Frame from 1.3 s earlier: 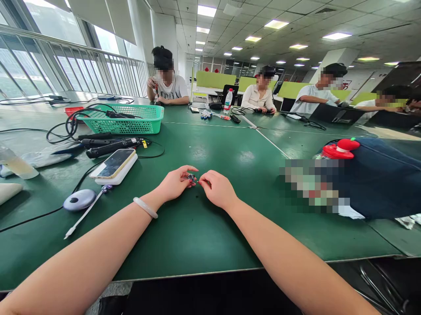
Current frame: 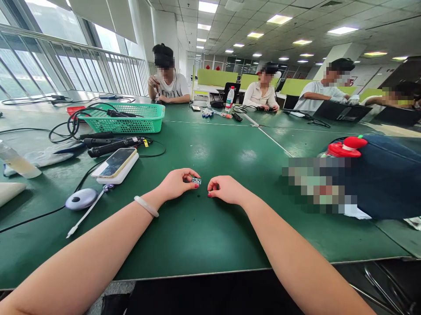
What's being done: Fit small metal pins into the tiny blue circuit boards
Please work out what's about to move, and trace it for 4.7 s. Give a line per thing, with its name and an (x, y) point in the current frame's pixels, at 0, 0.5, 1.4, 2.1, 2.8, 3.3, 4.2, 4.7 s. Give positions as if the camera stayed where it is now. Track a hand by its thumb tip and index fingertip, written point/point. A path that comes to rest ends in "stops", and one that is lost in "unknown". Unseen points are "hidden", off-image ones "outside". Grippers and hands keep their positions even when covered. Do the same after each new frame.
right hand: (210, 194)/(210, 193) (220, 189)/(219, 188) (202, 182)/(200, 185) (209, 194)/(208, 191) (206, 178)/(204, 180) (203, 178)/(205, 180) (213, 190)/(214, 194) (211, 186)/(208, 189)

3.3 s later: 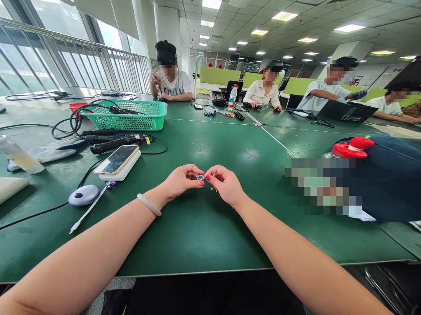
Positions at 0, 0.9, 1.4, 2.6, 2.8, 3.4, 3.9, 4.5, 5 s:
tiny blue circuit board: (201, 178) (199, 175) (201, 177) (199, 181) (199, 182) (199, 178) (200, 176) (201, 178) (174, 162)
left hand: (205, 185)/(201, 177) (203, 180)/(200, 173) (204, 183)/(202, 176) (203, 188)/(200, 180) (204, 190)/(199, 181) (204, 185)/(200, 177) (203, 182)/(202, 176) (203, 176)/(207, 173) (178, 164)/(178, 159)
right hand: (206, 176)/(207, 178) (215, 189)/(216, 192) (213, 184)/(210, 188) (208, 177)/(204, 181) (205, 179)/(201, 183) (209, 177)/(204, 177) (206, 178)/(204, 178) (202, 180)/(203, 180) (204, 176)/(205, 174)

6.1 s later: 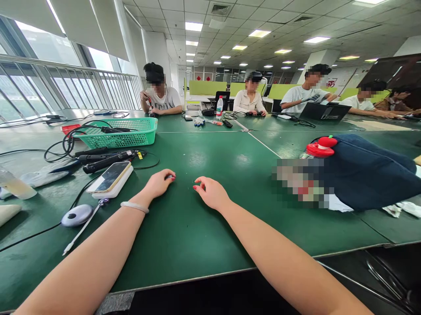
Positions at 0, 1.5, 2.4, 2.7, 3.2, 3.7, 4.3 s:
left hand: (174, 179)/(175, 177) (195, 190)/(196, 180) (195, 192)/(200, 180) (195, 193)/(199, 180) (196, 191)/(197, 178) (191, 188)/(194, 187) (190, 188)/(193, 186)
right hand: (196, 186)/(195, 184) (199, 186)/(198, 186) (197, 186)/(198, 182) (198, 187)/(197, 183) (197, 187)/(195, 181) (199, 184)/(195, 179) (198, 196)/(191, 195)

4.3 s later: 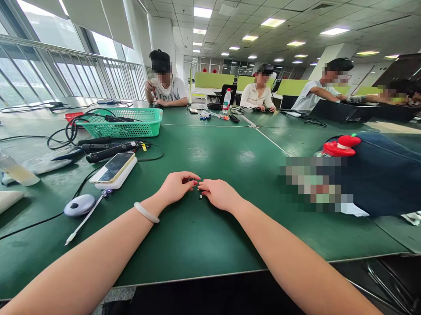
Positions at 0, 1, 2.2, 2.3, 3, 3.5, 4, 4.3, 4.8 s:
right hand: (204, 191)/(197, 190) (209, 185)/(205, 190) (211, 189)/(212, 194) (211, 189)/(212, 195) (207, 183)/(207, 187) (203, 183)/(202, 187) stops

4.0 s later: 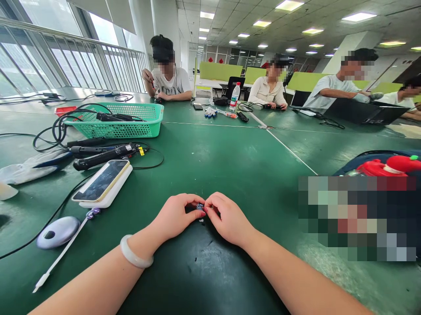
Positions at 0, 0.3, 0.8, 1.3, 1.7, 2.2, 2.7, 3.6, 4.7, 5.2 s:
right hand: (209, 208)/(207, 213) (208, 208)/(207, 213) (208, 208)/(207, 213) (211, 206)/(209, 211) (212, 208)/(207, 213) (211, 209)/(206, 212) (203, 220)/(203, 224) (206, 211)/(203, 212) (206, 221)/(204, 224) (210, 210)/(207, 211)

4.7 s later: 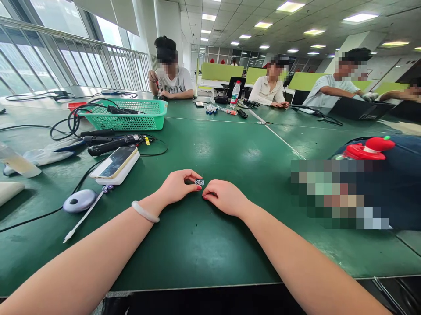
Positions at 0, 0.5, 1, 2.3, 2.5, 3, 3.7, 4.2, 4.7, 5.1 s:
left hand: (201, 187)/(201, 181) (204, 187)/(200, 181) (204, 188)/(202, 181) (205, 191)/(206, 185) (205, 190)/(205, 184) (205, 191)/(205, 185) (204, 186)/(203, 180) (206, 184)/(210, 181) (163, 166)/(163, 162) (156, 166)/(153, 164)
right hand: (206, 195)/(204, 198) (208, 183)/(206, 187) (209, 183)/(203, 184) (213, 188)/(211, 192) (213, 190)/(212, 194) (214, 180)/(212, 185) (209, 183)/(208, 182) (200, 189)/(205, 188) (207, 182)/(207, 181) (210, 186)/(208, 186)

